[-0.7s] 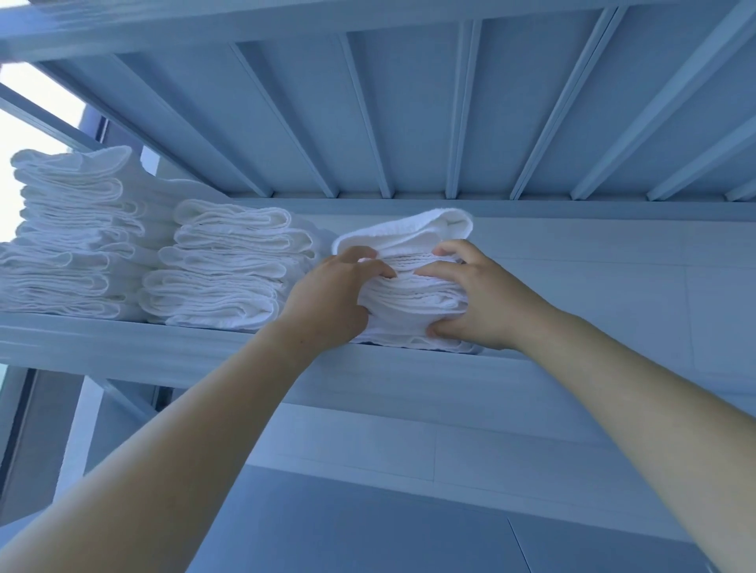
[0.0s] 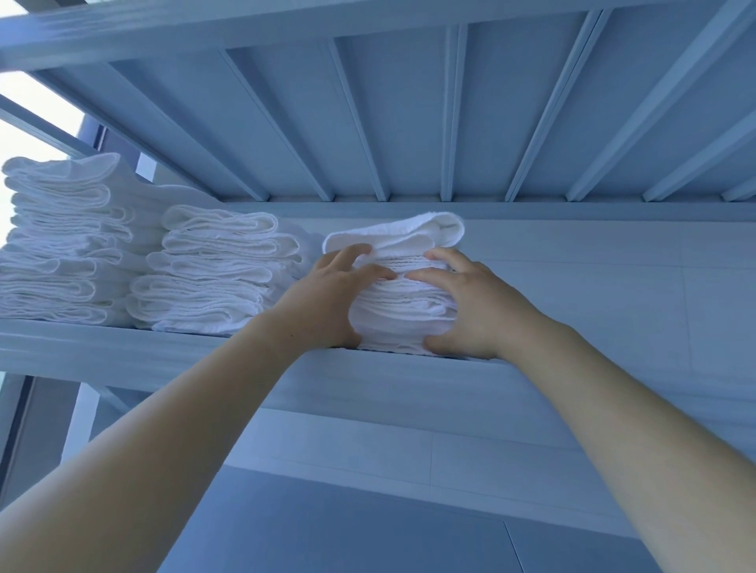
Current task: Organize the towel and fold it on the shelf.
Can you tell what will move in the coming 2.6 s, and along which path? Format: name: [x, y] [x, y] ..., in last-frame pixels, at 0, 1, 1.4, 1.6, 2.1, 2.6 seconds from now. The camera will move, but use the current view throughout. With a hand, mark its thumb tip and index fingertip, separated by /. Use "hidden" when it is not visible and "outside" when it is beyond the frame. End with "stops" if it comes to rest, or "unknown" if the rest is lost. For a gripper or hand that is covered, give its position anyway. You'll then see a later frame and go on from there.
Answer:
stack of folded white towels: [397, 287] [362, 280] [366, 281] [363, 281] [359, 286] [364, 282]
left hand: [359, 337]/[392, 273] [308, 307]/[349, 270] [341, 325]/[348, 234] [358, 331]/[350, 231] [359, 336]/[350, 244] [354, 298]/[357, 264]
right hand: [426, 339]/[402, 271] [390, 323]/[368, 275] [363, 323]/[371, 242] [358, 319]/[368, 245] [360, 325]/[361, 262] [376, 299]/[373, 265]

